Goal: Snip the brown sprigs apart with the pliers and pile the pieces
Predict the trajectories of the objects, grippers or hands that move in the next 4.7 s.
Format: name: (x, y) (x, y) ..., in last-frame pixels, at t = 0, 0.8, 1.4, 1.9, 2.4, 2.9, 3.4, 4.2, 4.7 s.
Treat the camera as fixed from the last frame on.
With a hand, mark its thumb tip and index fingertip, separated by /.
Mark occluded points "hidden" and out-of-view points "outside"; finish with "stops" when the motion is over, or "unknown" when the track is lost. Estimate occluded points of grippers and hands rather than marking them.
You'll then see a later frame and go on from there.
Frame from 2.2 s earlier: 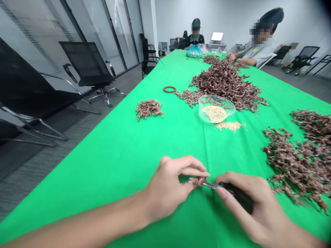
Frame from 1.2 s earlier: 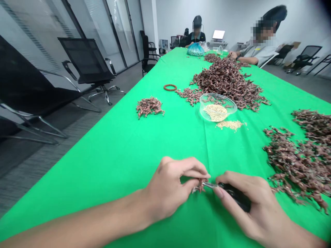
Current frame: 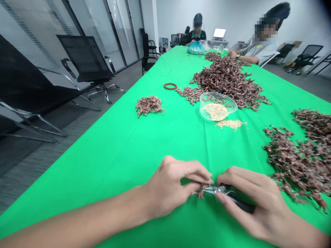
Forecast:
black-handled pliers: (228, 192) (228, 199) (240, 178) (237, 174) (236, 174) (237, 175) (236, 175) (232, 179) (233, 178)
small brown sprig: (201, 191) (201, 199) (202, 185) (202, 167) (200, 159) (191, 147) (195, 161) (203, 164) (205, 163)
left hand: (201, 188)/(214, 183) (205, 194)/(218, 195) (210, 189)/(210, 177) (213, 181)/(204, 167) (210, 173)/(202, 164) (198, 156)/(196, 151) (209, 173)/(201, 163) (208, 165)/(204, 165) (201, 180)/(200, 173)
right hand: (220, 194)/(215, 186) (221, 202)/(215, 195) (229, 179)/(224, 178) (228, 175)/(225, 178) (228, 176)/(225, 178) (225, 177)/(223, 178) (225, 177)/(222, 177) (232, 170)/(224, 191) (234, 169)/(227, 190)

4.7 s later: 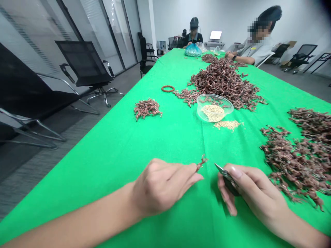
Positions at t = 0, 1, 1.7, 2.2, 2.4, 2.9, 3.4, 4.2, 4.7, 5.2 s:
black-handled pliers: (228, 179) (228, 178) (229, 180) (235, 175) (239, 175) (236, 181) (232, 185) (232, 191) (232, 193) (232, 195)
small brown sprig: (200, 165) (195, 165) (200, 184) (201, 182) (202, 179) (206, 178) (201, 184) (205, 190) (205, 193) (206, 196)
left hand: (197, 182)/(196, 175) (192, 179)/(194, 180) (205, 191)/(203, 175) (206, 197)/(206, 188) (203, 183)/(201, 183) (210, 181)/(203, 171) (215, 199)/(198, 175) (214, 194)/(211, 184) (215, 195)/(217, 187) (216, 200)/(217, 189)
right hand: (229, 171)/(223, 192) (226, 180)/(222, 188) (219, 180)/(219, 180) (224, 175)/(222, 178) (228, 174)/(225, 175) (226, 178)/(223, 183) (223, 189)/(220, 187) (224, 195)/(221, 186) (223, 195)/(221, 187) (226, 197)/(224, 191)

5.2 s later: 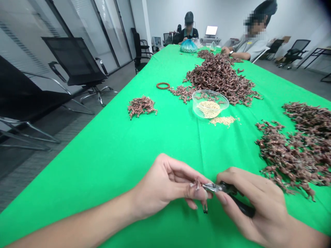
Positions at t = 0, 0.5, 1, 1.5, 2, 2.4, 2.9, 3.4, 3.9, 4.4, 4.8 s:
black-handled pliers: (228, 191) (230, 183) (233, 181) (228, 185) (227, 184) (226, 185) (223, 190) (221, 193) (220, 198) (218, 203) (219, 205)
small brown sprig: (202, 193) (201, 184) (199, 173) (202, 178) (202, 179) (201, 180) (198, 184) (196, 189) (193, 193) (192, 199) (193, 200)
left hand: (212, 197)/(213, 186) (208, 187)/(204, 176) (207, 185)/(202, 173) (213, 193)/(202, 183) (213, 194)/(202, 185) (211, 194)/(202, 187) (211, 200)/(199, 192) (207, 206)/(198, 198) (199, 211)/(196, 204) (194, 215)/(194, 210) (192, 214)/(195, 211)
right hand: (222, 193)/(220, 188) (220, 185)/(218, 184) (225, 181)/(221, 179) (222, 188)/(219, 178) (220, 185)/(221, 176) (219, 186)/(221, 177) (215, 191)/(223, 183) (214, 194)/(221, 184) (216, 198)/(221, 192) (214, 204)/(220, 197) (215, 207)/(220, 199)

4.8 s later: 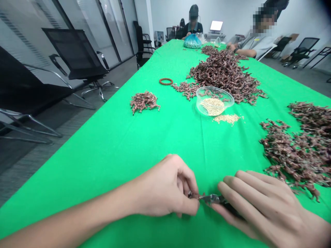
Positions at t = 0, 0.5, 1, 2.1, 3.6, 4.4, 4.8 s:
black-handled pliers: (223, 202) (223, 207) (225, 203) (233, 175) (214, 144) (206, 151) (205, 154)
small brown sprig: (196, 196) (197, 204) (198, 202) hidden hidden hidden hidden
small brown sprig: hidden hidden hidden hidden (186, 137) (182, 138) (184, 143)
left hand: (195, 210)/(199, 207) (193, 219)/(198, 217) (194, 215)/(200, 216) (157, 84)/(150, 80) (190, 141)/(188, 140) (185, 143)/(185, 142) (186, 149)/(186, 143)
right hand: (219, 204)/(225, 196) (220, 210)/(222, 199) (222, 204)/(222, 193) (224, 179)/(217, 173) (206, 143)/(205, 154) (198, 154)/(198, 151) (200, 157)/(204, 147)

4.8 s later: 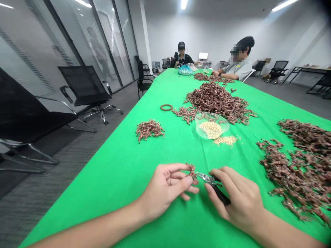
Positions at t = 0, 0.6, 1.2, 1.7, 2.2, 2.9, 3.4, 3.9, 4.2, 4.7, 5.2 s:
black-handled pliers: (213, 183) (212, 186) (220, 183) (217, 185) (214, 193) (217, 192) (219, 192) (216, 195) (216, 195) (215, 195) (217, 193)
small brown sprig: (192, 173) (193, 180) (192, 179) (189, 173) (190, 185) (191, 186) (195, 190) (192, 189) (193, 190) (194, 189) (195, 179)
left hand: (196, 180)/(193, 171) (202, 192)/(194, 178) (201, 192)/(194, 179) (191, 171)/(192, 166) (202, 197)/(198, 181) (203, 201)/(197, 185) (196, 181)/(200, 181) (201, 202)/(201, 185) (201, 204)/(202, 187) (201, 201)/(205, 185) (198, 190)/(194, 182)
right hand: (209, 186)/(211, 175) (207, 189)/(209, 179) (214, 186)/(212, 180) (212, 188)/(212, 182) (210, 199)/(207, 189) (213, 197)/(210, 188) (212, 192)/(216, 180) (213, 195)/(215, 185) (213, 194)/(216, 187) (212, 196)/(214, 187) (213, 193)/(215, 184)

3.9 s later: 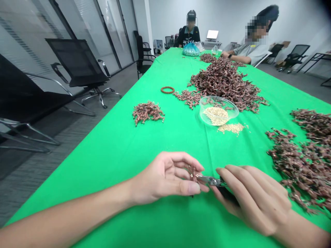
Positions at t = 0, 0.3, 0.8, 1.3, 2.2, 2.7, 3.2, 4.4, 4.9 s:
small brown sprig: (193, 178) (194, 178) (194, 177) (197, 167) (196, 174) (193, 172) (194, 172) stops
left hand: (204, 193)/(203, 173) (204, 195)/(204, 176) (203, 192)/(207, 174) (200, 178)/(195, 170) (201, 190)/(199, 181) (204, 186)/(196, 178) (202, 187)/(194, 178) (202, 188)/(196, 181) (203, 189)/(197, 183)
right hand: (215, 184)/(219, 175) (215, 183)/(219, 176) (214, 185)/(218, 176) (215, 182)/(219, 173) (212, 189)/(218, 210) (212, 183)/(220, 176) (213, 184)/(220, 177) (214, 185)/(222, 178) (215, 186)/(221, 180)

